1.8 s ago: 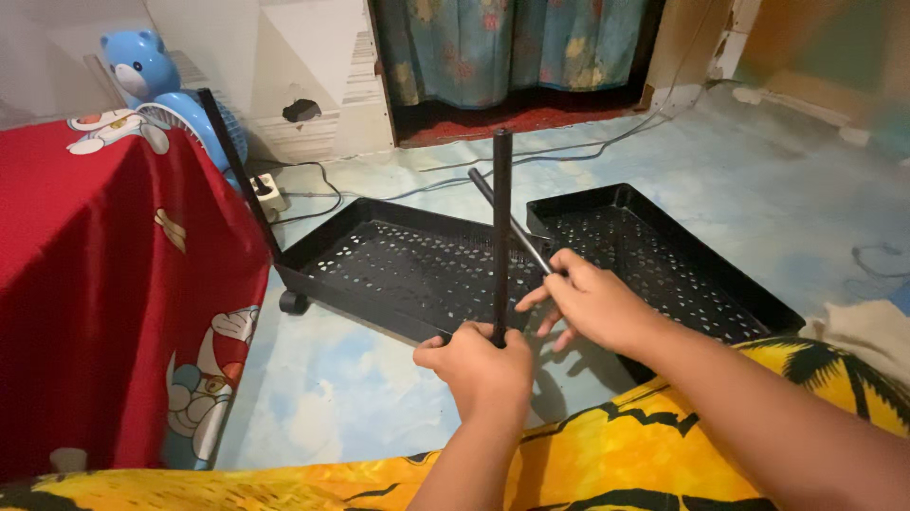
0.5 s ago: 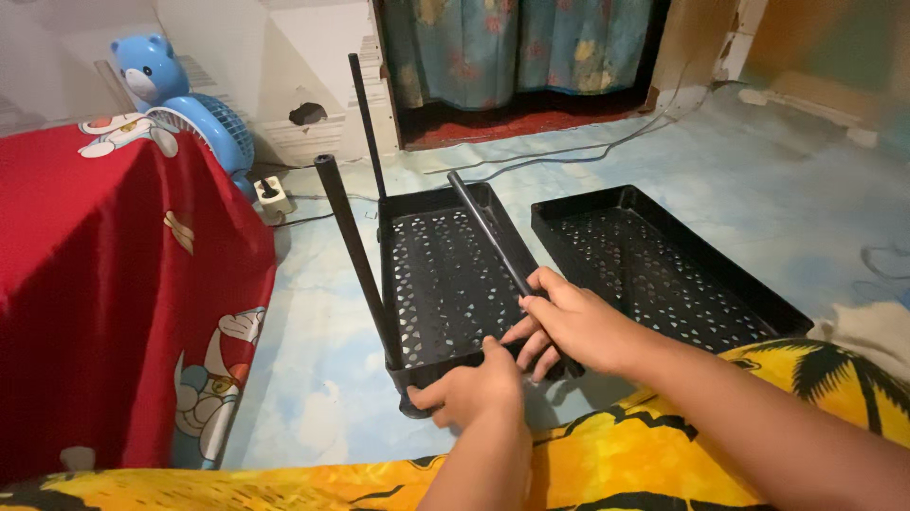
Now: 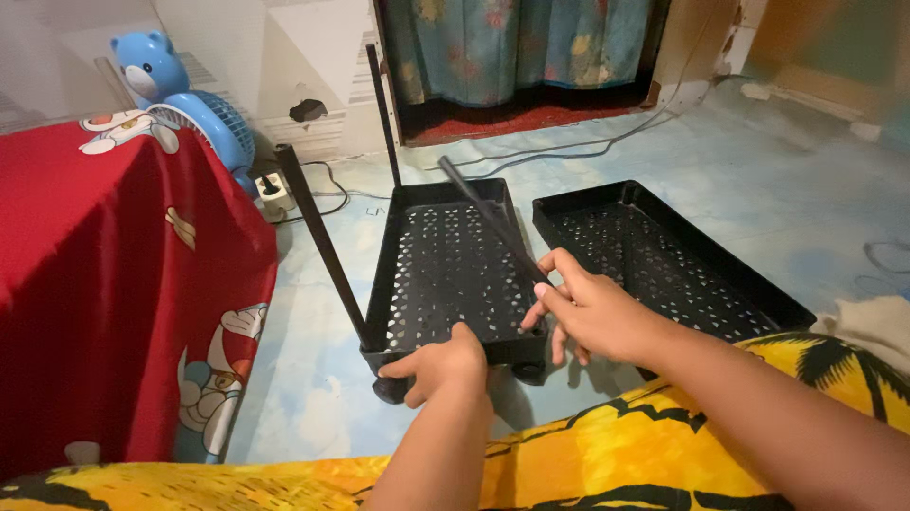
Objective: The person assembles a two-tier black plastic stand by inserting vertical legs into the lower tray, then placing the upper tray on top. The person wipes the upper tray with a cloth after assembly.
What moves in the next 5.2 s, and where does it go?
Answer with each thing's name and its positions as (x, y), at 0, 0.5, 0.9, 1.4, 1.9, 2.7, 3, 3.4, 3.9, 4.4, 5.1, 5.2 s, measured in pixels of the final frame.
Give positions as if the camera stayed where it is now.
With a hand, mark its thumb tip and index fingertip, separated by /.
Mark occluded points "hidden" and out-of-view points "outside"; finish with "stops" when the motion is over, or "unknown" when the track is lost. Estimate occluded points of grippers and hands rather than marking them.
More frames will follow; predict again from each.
black perforated tray with wheels: (452, 277) (449, 274) (448, 276) (451, 279) (443, 281) (436, 281) (434, 282) (435, 282) (428, 286) (415, 278) (391, 282) (391, 282)
black plastic leg tube: (500, 234) (494, 249) (498, 249) (563, 214) (541, 220) (527, 224) (523, 224) (523, 226) (503, 243) (408, 253) (309, 262) (309, 262)
black plastic leg tube: (627, 255) (627, 255) (627, 255) (627, 255) (627, 255) (627, 255) (627, 255) (627, 255) (627, 255) (627, 255) (613, 257) (600, 230)
left hand: (462, 326)/(377, 382) (438, 328)/(371, 367) (449, 338)/(370, 349) (515, 368)/(506, 358) (509, 358)/(502, 350) (522, 344)/(515, 336) (523, 344)/(515, 333) (521, 344)/(513, 332) (528, 367)/(500, 336) (451, 377)/(445, 351) (470, 335)/(435, 337) (514, 290)/(509, 291)
right hand: (535, 286)/(537, 280) (527, 296)/(523, 287) (521, 292)/(520, 299) (525, 284)/(539, 275) (518, 308)/(535, 291) (508, 317)/(531, 310) (507, 318)/(537, 314) (511, 318)/(538, 314) (594, 265)/(594, 269) (617, 311)/(663, 292) (616, 292)/(642, 294) (600, 276)/(615, 277)

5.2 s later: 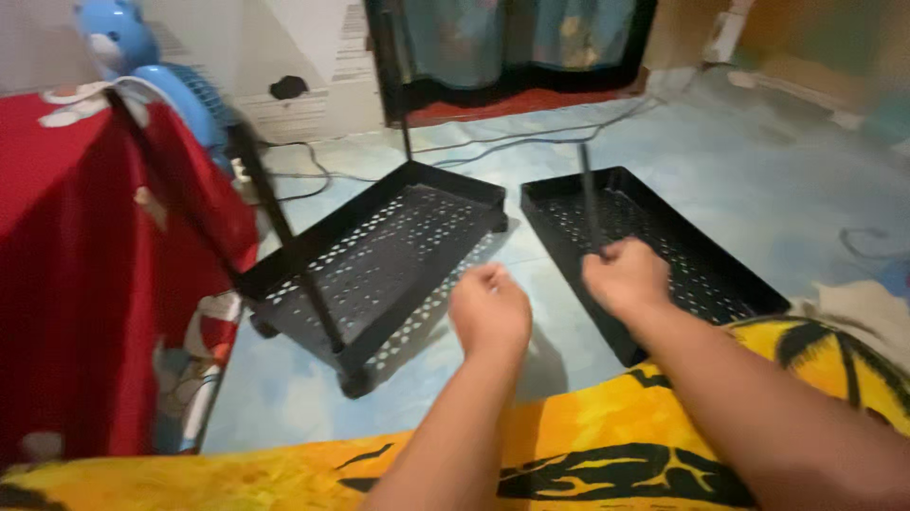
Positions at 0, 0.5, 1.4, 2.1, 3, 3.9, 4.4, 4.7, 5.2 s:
black perforated tray with wheels: (377, 265) (380, 266) (394, 294) (400, 296) (406, 307) (385, 302) stops
black plastic leg tube: (289, 241) (273, 258) (184, 277) (184, 282) (165, 277) (143, 261) (141, 255) (137, 254) (134, 250)
black plastic leg tube: (590, 210) (588, 200) (570, 156) (564, 156) (599, 150) (586, 178) (572, 186) stops
left hand: (502, 273)/(496, 274) (494, 271)/(466, 220) (500, 334)/(478, 303) (504, 346)/(482, 313) (509, 347)/(477, 325) (550, 326)/(535, 310) (544, 315)/(538, 314) stops
right hand: (589, 260)/(603, 262) (541, 268)/(554, 254) (546, 261)/(564, 229) (537, 276)/(554, 246) (578, 263)/(587, 235) (559, 293)/(557, 261) (553, 296)/(555, 267) (551, 298)/(556, 269) (548, 298)/(564, 274)

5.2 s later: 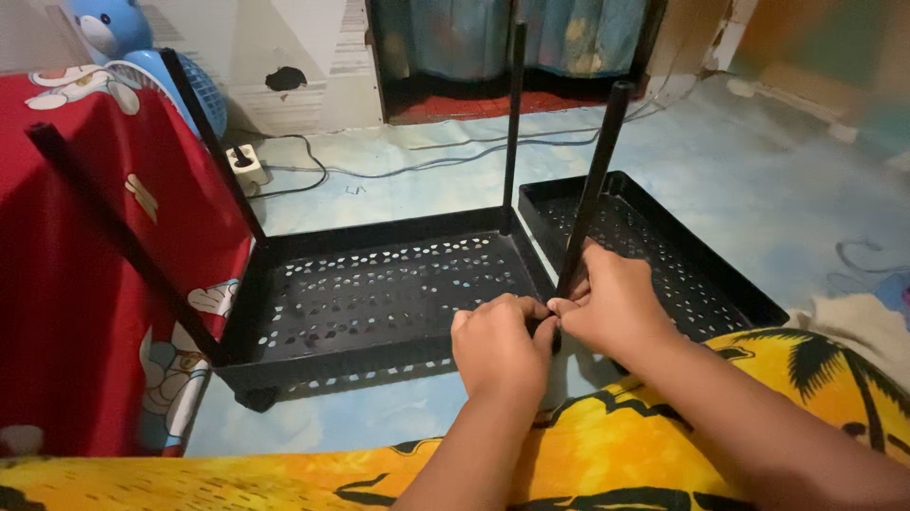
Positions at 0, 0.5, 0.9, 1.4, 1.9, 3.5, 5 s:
black perforated tray: (654, 258) (654, 258) (654, 258) (674, 248) (666, 255) outside (386, 37)
left hand: (551, 322)/(542, 319) (624, 330)/(614, 318) (633, 337)/(603, 309) (639, 334)/(592, 288) (633, 316)/(557, 290) outside (48, 30)/(80, 106)
right hand: (555, 304)/(572, 279) (632, 281)/(628, 252) (661, 314)/(645, 307) (631, 326)/(614, 315) (678, 265)/(665, 274) outside (561, 9)/(578, 49)

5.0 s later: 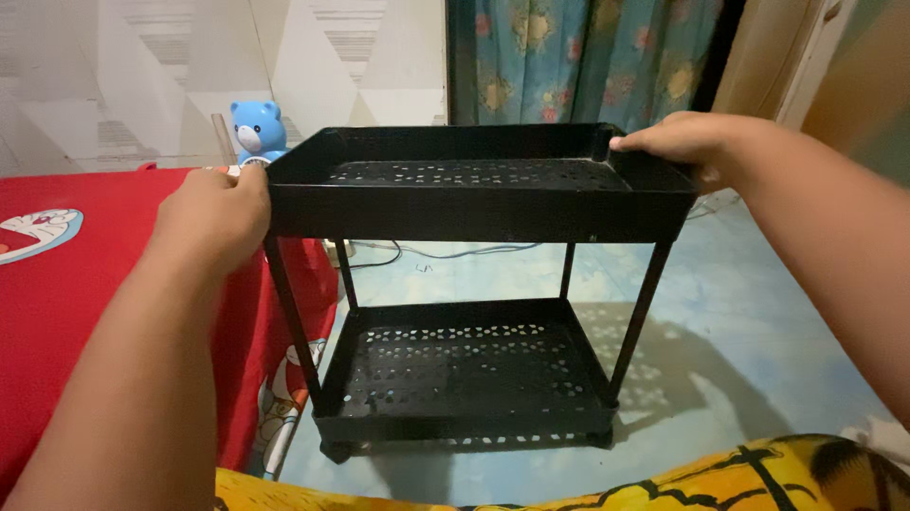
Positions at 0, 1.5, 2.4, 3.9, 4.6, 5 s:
black perforated tray: (476, 182) (453, 181) (453, 178) (463, 178) (493, 177) (487, 176)
left hand: (255, 169)/(257, 212) (625, 179)/(622, 222) (650, 178)/(640, 233) (557, 173)/(571, 233) (431, 175)/(451, 236) (269, 186)/(307, 245)
right hand: (614, 145)/(629, 171) (664, 175)/(647, 225) (658, 178)/(643, 231) (680, 172)/(669, 230) (594, 215)/(579, 255) (395, 174)/(367, 257)

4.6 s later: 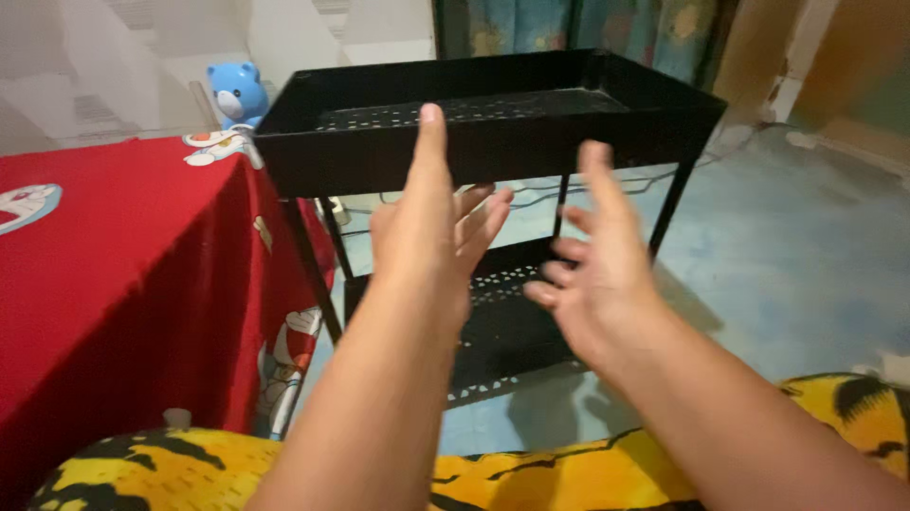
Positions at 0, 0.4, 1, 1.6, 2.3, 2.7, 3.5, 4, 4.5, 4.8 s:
black perforated tray: (491, 121) (485, 117) (491, 129) (571, 120) (578, 124) (572, 126) (579, 124) (573, 129) (580, 126) (581, 132)
black plastic leg tube: (313, 277) (313, 277) (313, 277) (313, 277) (313, 277) (418, 294) (415, 291) (421, 294) (422, 293) (427, 358)
left hand: (427, 117)/(449, 188) (256, 133)/(300, 200) (273, 124)/(293, 219) (393, 121)/(401, 189) (399, 129)/(414, 197) (422, 207)/(425, 187) (422, 204)/(421, 191) (429, 206)/(426, 192) (425, 208)/(425, 197) (417, 206)/(417, 203)
right hand: (596, 157)/(579, 206) (390, 115)/(363, 210) (339, 119)/(320, 201) (452, 117)/(439, 179) (468, 116)/(461, 180) (467, 117)/(462, 181) (461, 119)/(467, 179) (467, 107)/(467, 169) (472, 119)/(477, 179) (466, 133)/(477, 192)

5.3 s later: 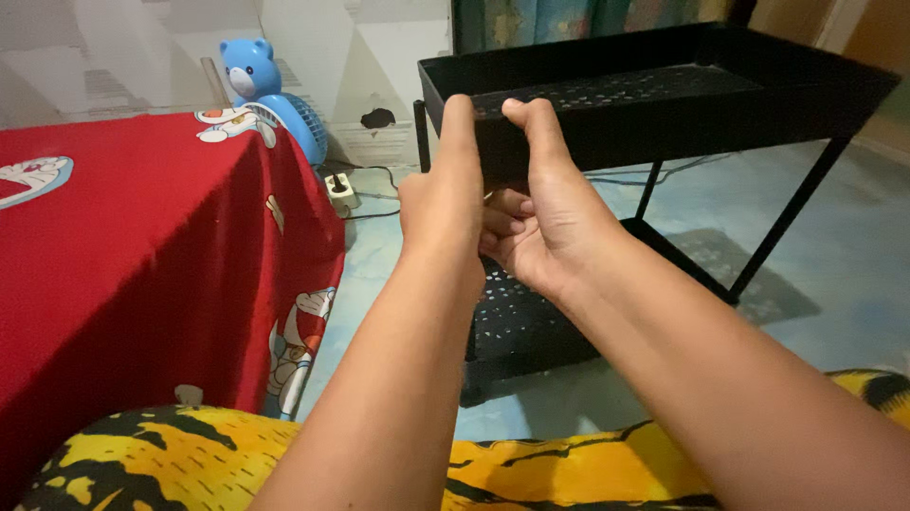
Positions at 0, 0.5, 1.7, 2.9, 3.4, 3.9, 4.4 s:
black perforated tray with wheels: (526, 326) (526, 326) (547, 313) (571, 334) (594, 326) (664, 340) (659, 336)
black perforated tray: (647, 97) (643, 101) (638, 99) (640, 112) (672, 101) (742, 95) (755, 97)
black plastic leg tube: (472, 334) (472, 334) (535, 295) (726, 263) (786, 219) (870, 218) (880, 216)
black plastic leg tube: (789, 216) (789, 216) (797, 183) (694, 213) hidden hidden hidden
left hand: (462, 103)/(483, 166) (456, 111)/(492, 180) (476, 107)/(486, 150) (472, 104)/(466, 139) (516, 148)/(521, 127) (627, 170)/(620, 164) (628, 174)/(620, 166)
right hand: (513, 103)/(513, 175) (512, 112)/(524, 191) (576, 118)/(576, 180) (525, 115)/(514, 171) (603, 83)/(591, 150) (701, 63)/(650, 137) (711, 58)/(673, 149)

